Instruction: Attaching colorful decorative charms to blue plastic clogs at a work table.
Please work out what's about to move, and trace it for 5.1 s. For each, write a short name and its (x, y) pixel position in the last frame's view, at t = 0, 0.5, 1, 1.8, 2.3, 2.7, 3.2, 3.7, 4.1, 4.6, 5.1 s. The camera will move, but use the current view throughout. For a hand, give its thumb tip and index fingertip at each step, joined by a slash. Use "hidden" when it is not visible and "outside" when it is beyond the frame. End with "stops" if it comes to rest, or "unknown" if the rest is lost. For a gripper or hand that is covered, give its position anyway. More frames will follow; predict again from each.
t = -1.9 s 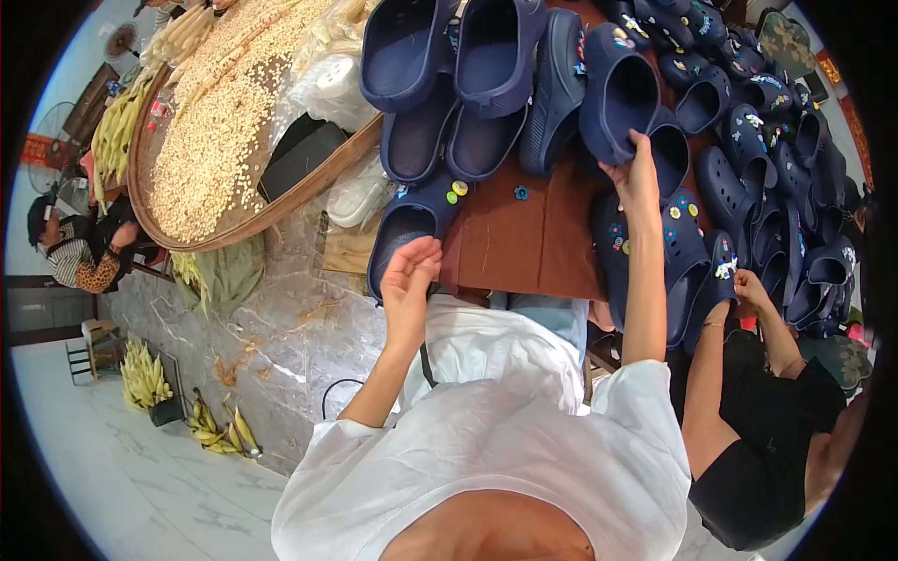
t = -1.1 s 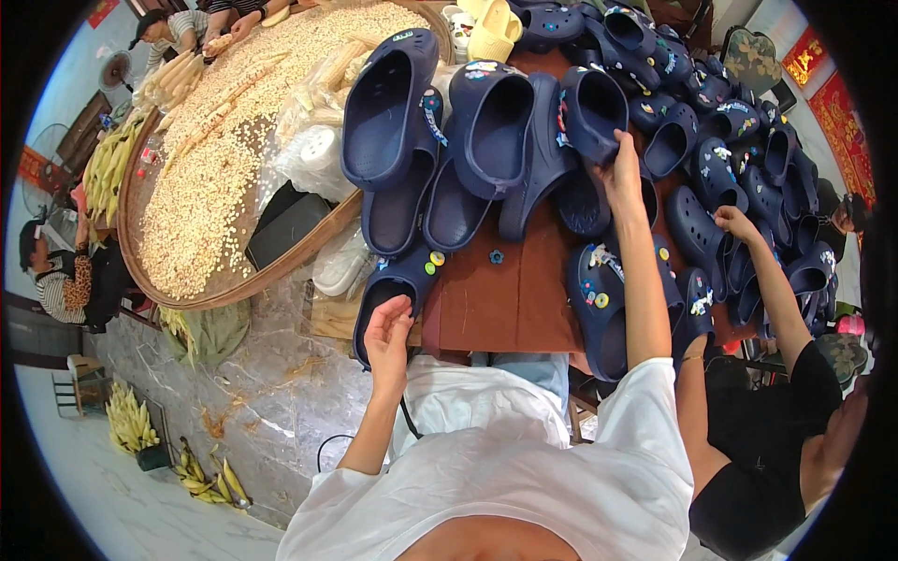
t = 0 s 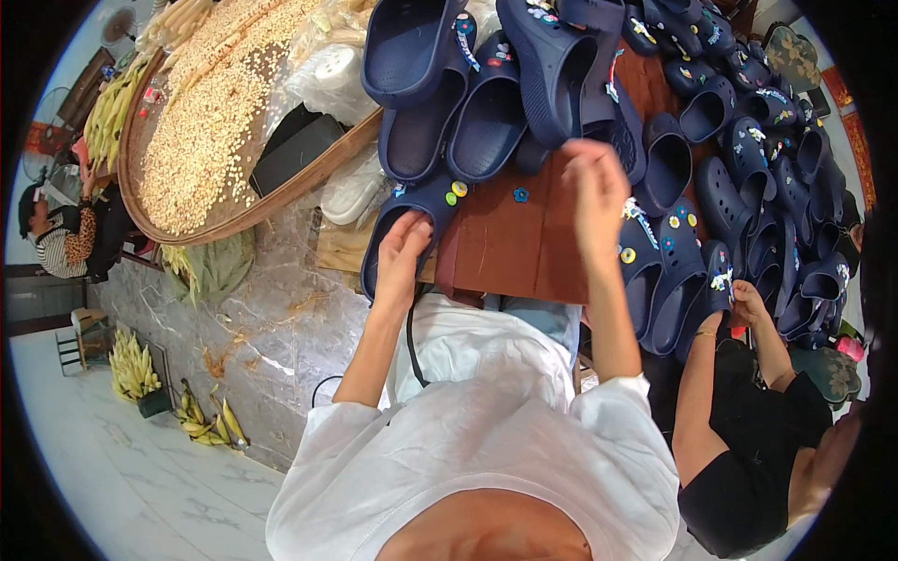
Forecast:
navy clog with Alice decoration: (411, 229) (417, 243) (424, 254) (466, 275) (483, 283) (481, 299) (484, 294) stops
navy clog: (488, 112) (488, 112) (498, 138) (508, 114) stops
blue Alice banner charm: (398, 191) (407, 207) (409, 220) (450, 260) (474, 263) hidden hidden hidden hidden (474, 273) (474, 273)
white cartoon figure charm: hidden hidden hidden (493, 216) (513, 220) (513, 221) (547, 202) stops
round yellow charm: (459, 188) (466, 209) (469, 218) (510, 266) (517, 267) (523, 268) (530, 269) stops
round green charm: (450, 198) (460, 220) (462, 232) (503, 280) (527, 282) stops
blue flower charm: hidden hidden hidden (472, 230) (494, 234) (492, 238) (489, 234) (487, 237) hidden hidden hidden
blue flower charm: hidden hidden hidden (507, 247) (514, 249) (520, 250) (528, 252) stops
small pink charm: hidden hidden hidden (509, 230) (517, 232) (523, 233) (530, 235) (530, 235) hidden hidden hidden
left hand: (424, 225)/(425, 208) (430, 223)/(433, 240) (427, 225)/(441, 222) (469, 272)/(480, 265) (505, 336)/(507, 319) (494, 247)/(490, 226) (500, 238)/(487, 223) (497, 235)/(484, 226) (491, 232)/(487, 222) (483, 211)/(490, 209) (515, 191)/(515, 184)
right hand: (579, 157)/(566, 151) (521, 212)/(524, 198) (500, 176)/(492, 186) (509, 199)/(510, 187) (506, 225)/(516, 208) (505, 224)/(517, 213) (535, 191)/(544, 191) (509, 236)/(542, 216) (528, 232)/(543, 220) (555, 200)/(554, 199) (514, 252)/(547, 241)

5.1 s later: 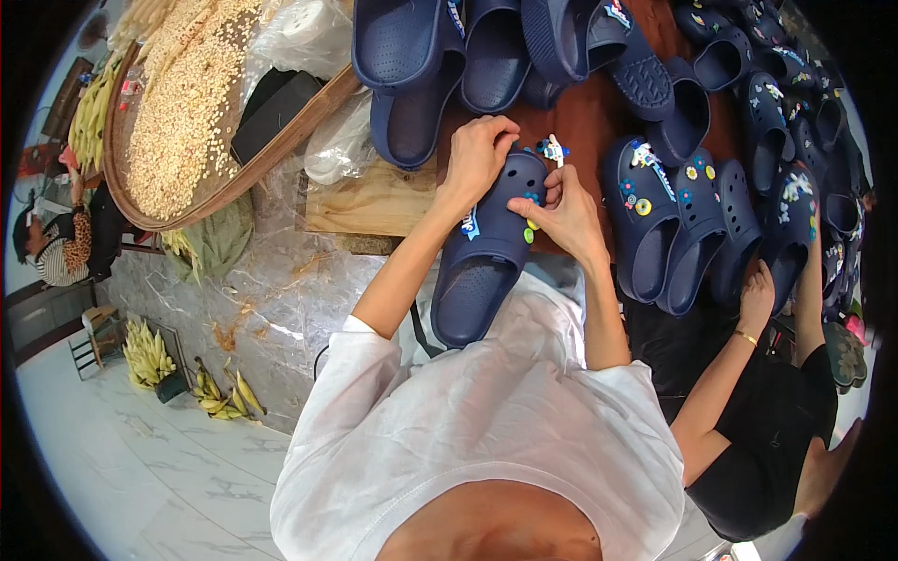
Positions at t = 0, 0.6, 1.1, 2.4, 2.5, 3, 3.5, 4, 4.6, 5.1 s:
navy clog with Alice decoration: (488, 248) (484, 248) (485, 247) (485, 249) (485, 249) (485, 249) (485, 242) (487, 234) (489, 230) (491, 226)
blue Alice banner charm: (470, 224) (466, 210) (467, 205) hidden hidden (476, 150) stops
blue flower charm: (532, 198) hidden hidden (546, 164) stops
left hand: (511, 135)/(512, 128) (494, 218)/(470, 182) (474, 207)/(461, 185) (487, 134)/(505, 118) (486, 137)/(507, 119) (441, 261)/(456, 247) (505, 225)/(508, 217) (503, 233)/(503, 221) (504, 226)/(507, 217) (509, 222)/(506, 210)
right hand: (515, 201)/(550, 188) (541, 185)/(547, 184) (551, 155)/(563, 153) (520, 211)/(539, 212) (521, 213)/(540, 213) (518, 223)/(537, 220) (531, 224)/(537, 216) (520, 231)/(533, 240) (531, 224)/(537, 231) (536, 225)/(536, 228)

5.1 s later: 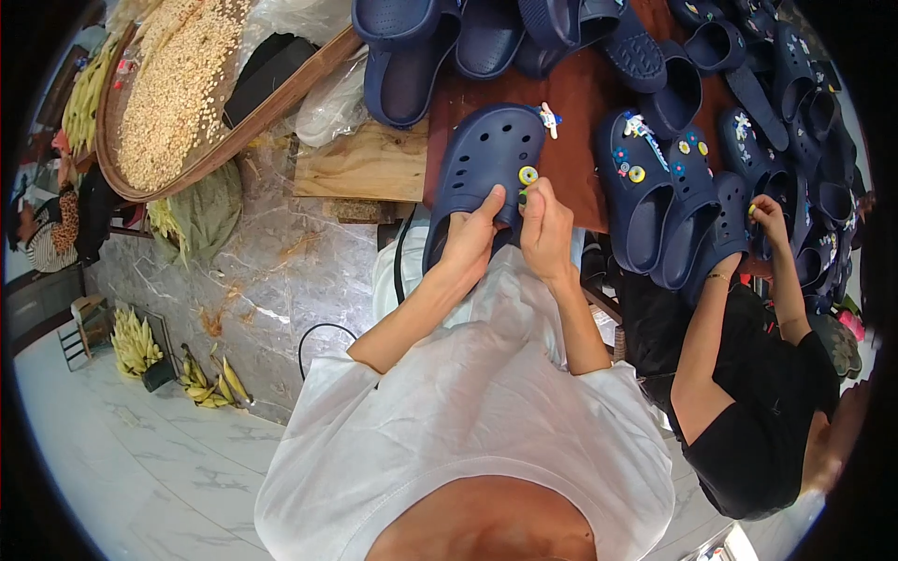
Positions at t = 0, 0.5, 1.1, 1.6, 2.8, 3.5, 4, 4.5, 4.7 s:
navy clog with Alice decoration: (483, 191) (481, 184) (453, 187) (459, 187) (461, 178) (460, 185) (456, 184) hidden hidden
blue Alice banner charm: (469, 118) (469, 118) (469, 118) (469, 118) (529, 112) (518, 114) (478, 127) (482, 135) (485, 140)
round yellow charm: (528, 175) (520, 185) (484, 184) (502, 166) hidden hidden hidden hidden (545, 120)
round green charm: hidden (543, 108) (550, 99) (555, 91) stops
left hand: (501, 185)/(498, 176) (476, 193)/(482, 180) (440, 199)/(448, 183) (469, 180)/(477, 168) (446, 174)/(454, 160) (461, 228)/(466, 191) (438, 152)/(466, 133) unknown
right hand: (529, 187)/(529, 191) (548, 119)/(558, 112) (507, 127)/(505, 114) (489, 169)/(519, 176) (533, 115)/(538, 100) (518, 116)/(524, 111) (490, 121)/(494, 116) (490, 127)/(493, 107) (492, 132)/(492, 102)

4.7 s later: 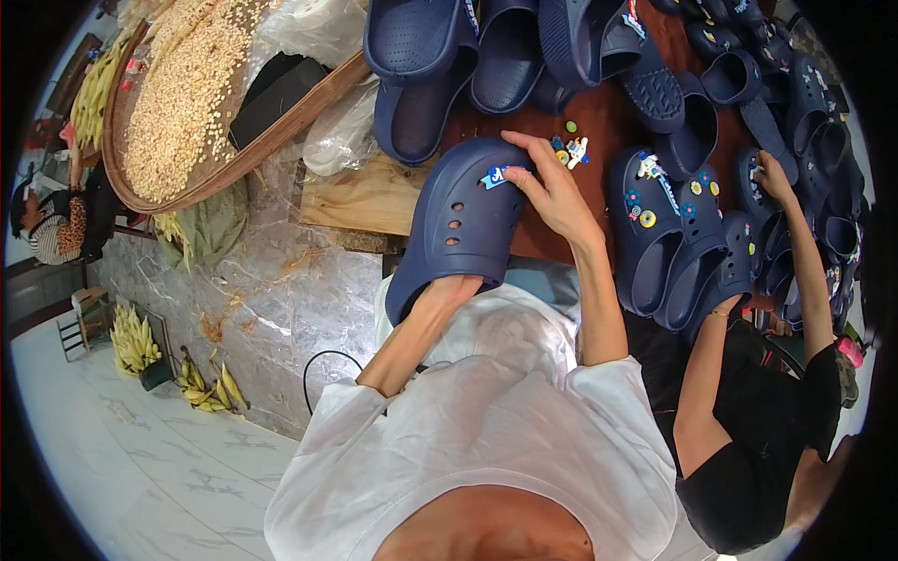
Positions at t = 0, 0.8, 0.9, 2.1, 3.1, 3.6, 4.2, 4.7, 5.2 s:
blue Alice banner charm: (498, 175) (494, 171) (492, 170) (496, 163) hidden hidden (489, 160) (494, 169) (481, 169)
white cartoon figure charm: (577, 151) (577, 151) (577, 151) (511, 195) (524, 205) (525, 209) (510, 199) (510, 207) (501, 203)
right hand: (507, 172)/(508, 139) (497, 168)/(506, 139) (507, 167)/(512, 141) (514, 201)/(520, 186) (521, 208)/(529, 189) (526, 212)/(532, 195) (511, 199)/(518, 189) (505, 203)/(521, 173) (496, 201)/(512, 166)

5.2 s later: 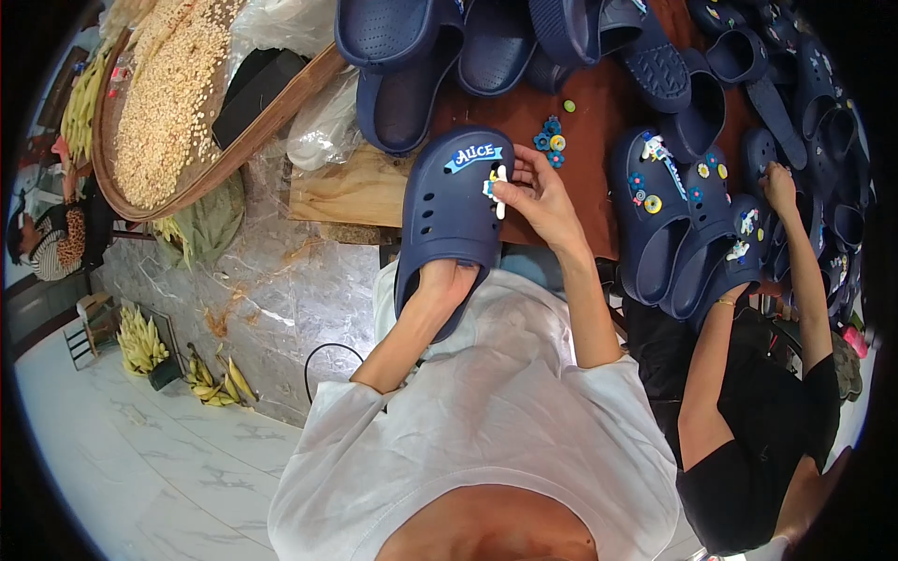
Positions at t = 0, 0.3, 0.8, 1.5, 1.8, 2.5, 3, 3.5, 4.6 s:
blue Alice banner charm: (474, 154) (470, 160) (481, 152) (487, 156) (487, 158) (489, 159) (487, 159) (485, 157) (505, 157)
white cartoon figure charm: (497, 189) (494, 193) (509, 189) (511, 189) (511, 192) (512, 195) (511, 195) (509, 191) (522, 196)
round yellow charm: (557, 143) (557, 143) (557, 142) (510, 230) (508, 237) (505, 240) (502, 237) (501, 234) (513, 234)
left hand: (445, 206)/(466, 193) (446, 222)/(461, 208) (455, 227)/(465, 210) (468, 264)/(477, 231) (473, 248)/(476, 225) (479, 253)/(484, 236) (488, 254)/(490, 234) (489, 256)/(487, 229) (450, 236)/(462, 209)
right hand: (491, 189)/(508, 149) (488, 194)/(508, 156) (562, 143)/(572, 140) (518, 228)/(512, 215) (516, 235)/(508, 222) (511, 237)/(509, 231) (506, 233)/(512, 234) (499, 244)/(504, 223) (568, 108)/(573, 102)

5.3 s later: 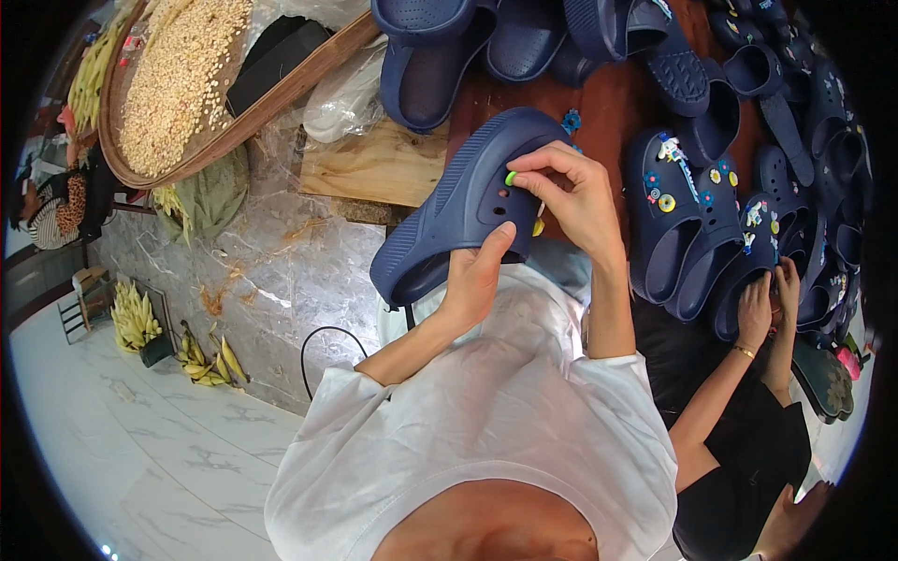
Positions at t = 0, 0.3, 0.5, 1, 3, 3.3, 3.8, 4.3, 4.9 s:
blue Alice banner charm: hidden hidden hidden hidden (524, 144) (533, 149) (551, 165) stops
round yellow charm: (539, 227) (537, 231) (536, 232) (527, 226) (514, 219) (522, 221) hidden hidden hidden
round green charm: (511, 178) (521, 187) (519, 189) (497, 174) (465, 164) (478, 167) (495, 179) stops
small pink charm: hidden hidden hidden hidden hidden (562, 142) (488, 200) (486, 196) (480, 196)
left hand: (506, 225)/(506, 197) (511, 232)/(511, 207) (512, 236)/(512, 209) (489, 225)/(485, 193) (443, 212)/(453, 186) (462, 215)/(469, 188) (479, 208)/(477, 188) (478, 196)/(472, 179) (482, 201)/(468, 180)
right hand: (519, 177)/(516, 167) (526, 186)/(526, 176) (523, 190)/(536, 183) (504, 181)/(513, 169) (568, 123)/(575, 114) (557, 155)/(565, 145) (496, 208)/(497, 191) (501, 208)/(496, 188) (503, 210)/(499, 194)

